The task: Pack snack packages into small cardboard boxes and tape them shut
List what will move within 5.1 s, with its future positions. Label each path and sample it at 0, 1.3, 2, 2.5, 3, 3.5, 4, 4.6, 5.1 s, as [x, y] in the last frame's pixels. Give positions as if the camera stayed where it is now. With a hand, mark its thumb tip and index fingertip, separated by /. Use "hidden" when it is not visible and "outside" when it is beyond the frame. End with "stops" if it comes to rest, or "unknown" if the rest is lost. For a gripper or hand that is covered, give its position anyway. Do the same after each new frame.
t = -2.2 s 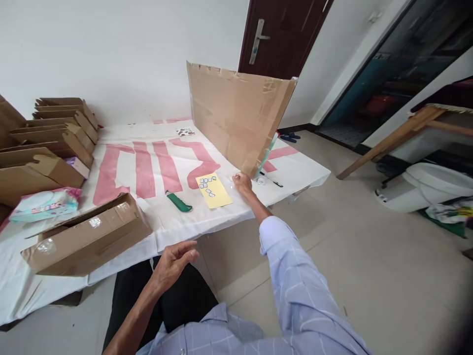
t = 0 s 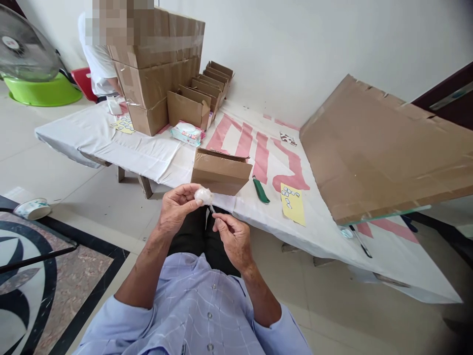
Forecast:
crumpled ball of clear tape: [203, 197] [220, 231] [221, 251] [220, 253] [224, 257] [225, 257] [220, 251] [223, 249] [224, 249]
left hand: [204, 201]/[200, 189] [220, 232]/[223, 228] [220, 254]/[227, 251] [215, 257]/[223, 250] [215, 261]/[223, 249] [216, 261]/[225, 247] [213, 253]/[220, 240] stops
right hand: [216, 218]/[209, 217] [227, 216]/[223, 223] [233, 233]/[228, 243] [242, 238]/[238, 215] [224, 236]/[216, 234] [223, 238]/[217, 229] [227, 234]/[218, 227] [229, 235]/[222, 234] [233, 235]/[225, 231]

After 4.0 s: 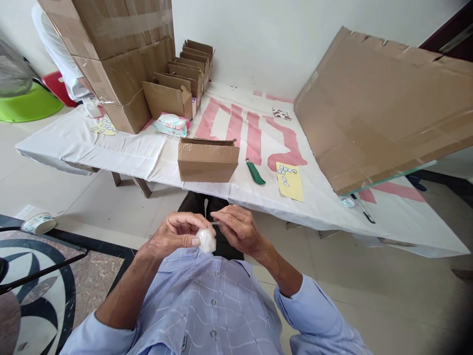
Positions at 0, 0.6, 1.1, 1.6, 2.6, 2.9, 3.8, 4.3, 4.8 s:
crumpled ball of clear tape: [205, 240] [206, 238] [207, 237] [206, 237] [207, 220] [211, 213] [211, 204] [215, 211] [212, 212]
left hand: [199, 243]/[206, 229] [200, 241]/[206, 230] [201, 240]/[206, 226] [201, 240]/[206, 227] [204, 223]/[205, 212] [210, 215]/[209, 206] [208, 208]/[215, 201] [210, 215]/[223, 211] [212, 222]/[221, 209]
right hand: [218, 222]/[207, 216] [218, 222]/[212, 223] [222, 222]/[213, 219] [218, 222]/[209, 221] [215, 223]/[214, 228] [212, 217]/[212, 224] [212, 217]/[215, 229] [213, 215]/[215, 227] [216, 223]/[208, 222]

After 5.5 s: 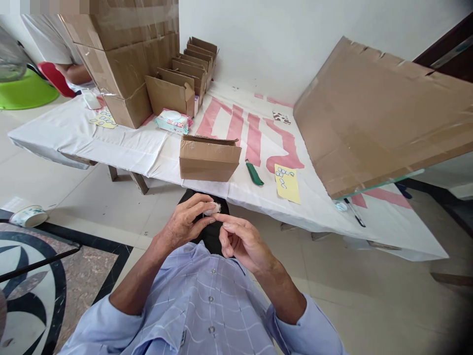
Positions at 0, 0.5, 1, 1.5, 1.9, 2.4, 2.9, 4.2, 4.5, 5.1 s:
crumpled ball of clear tape: [212, 209] [211, 209] [219, 214] [215, 215] [220, 215] [282, 188] hidden [319, 182] stops
green utility knife: [254, 174] [254, 174] [254, 174] [254, 174] [254, 174] [254, 174] [254, 174] [265, 183] [264, 183] [262, 179]
left hand: [214, 216]/[219, 209] [210, 210]/[217, 208] [217, 213]/[219, 210] [212, 212]/[212, 209] [222, 213]/[219, 207] [228, 195]/[223, 183] [188, 152]/[179, 146] unknown
right hand: [222, 223]/[211, 219] [216, 226]/[203, 219] [211, 220]/[211, 206] [206, 223]/[208, 205] [213, 219]/[213, 207] [283, 190]/[281, 186] [324, 183]/[321, 184] [266, 193]/[267, 189] [264, 192]/[266, 188] [260, 177]/[260, 172]

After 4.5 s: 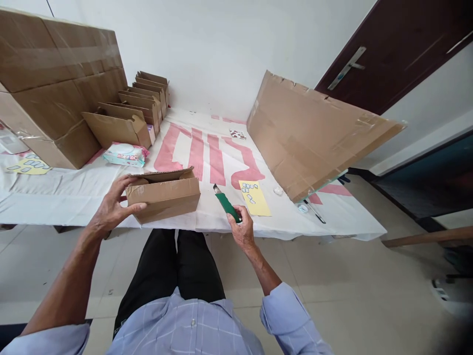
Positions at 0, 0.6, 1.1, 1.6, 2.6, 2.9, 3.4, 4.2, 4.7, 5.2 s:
small brown cardboard box: [163, 194] [162, 200] [156, 197] [157, 198] [152, 206] [154, 200] [152, 203] [159, 180] [164, 176] [164, 176]
green and white drink carton: hidden hidden [161, 208] [159, 211] [154, 217] [162, 214] [173, 217] [195, 164] [179, 210] [131, 211]
left hand: [148, 201]/[139, 180] [148, 216]/[142, 184] [134, 196]/[139, 181] [152, 204]/[141, 180] [116, 214]/[121, 187] [145, 232]/[132, 186] [159, 229]/[138, 186] [158, 198]/[144, 161] [151, 200]/[141, 177] [119, 216]/[117, 199]
right hand: [229, 214]/[230, 208] [221, 199]/[221, 194] [194, 220]/[192, 226] [180, 204]/[175, 204] [196, 191]/[188, 202] [177, 203]/[175, 206] [174, 220]/[165, 218] [192, 176]/[192, 166] [180, 219]/[175, 208] [144, 216]/[147, 199]

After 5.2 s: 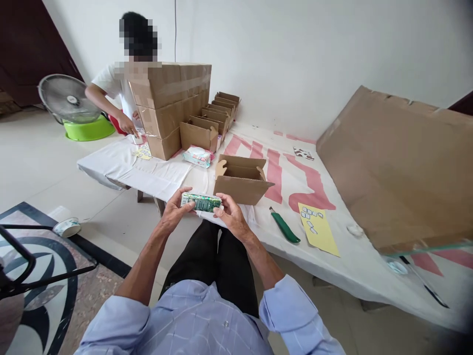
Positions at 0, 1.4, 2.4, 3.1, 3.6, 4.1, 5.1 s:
small brown cardboard box: [241, 180] [241, 180] [241, 180] [241, 181] [244, 181] [236, 177] [200, 169]
green and white drink carton: [201, 202] [192, 175] [195, 150] [223, 214] [240, 216] [241, 217] [237, 217]
left hand: [197, 203]/[193, 190] [186, 182]/[178, 161] [184, 159]/[176, 131] [218, 197]/[212, 168] [229, 194]/[227, 161] [218, 189]/[216, 156] [186, 176]/[179, 163]
right hand: [212, 208]/[213, 196] [198, 180]/[203, 168] [202, 157]/[211, 140] [228, 219]/[230, 208] [245, 222]/[248, 211] [244, 221]/[247, 211] [213, 200]/[217, 178]

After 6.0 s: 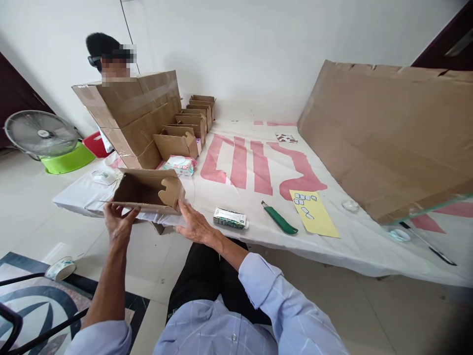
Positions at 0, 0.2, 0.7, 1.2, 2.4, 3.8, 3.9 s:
small brown cardboard box: [146, 191] [156, 172] [167, 172] [166, 170] [175, 157] [181, 148] [181, 148]
left hand: [141, 207]/[118, 199] [151, 186]/[130, 176] [179, 193]/[167, 187] [184, 191]/[167, 185] [190, 178]/[167, 168] [192, 167]/[176, 161] unknown
right hand: [173, 228]/[175, 199] [179, 207]/[182, 183] [219, 220]/[217, 211] [229, 222]/[227, 210] [234, 218]/[233, 207] stops

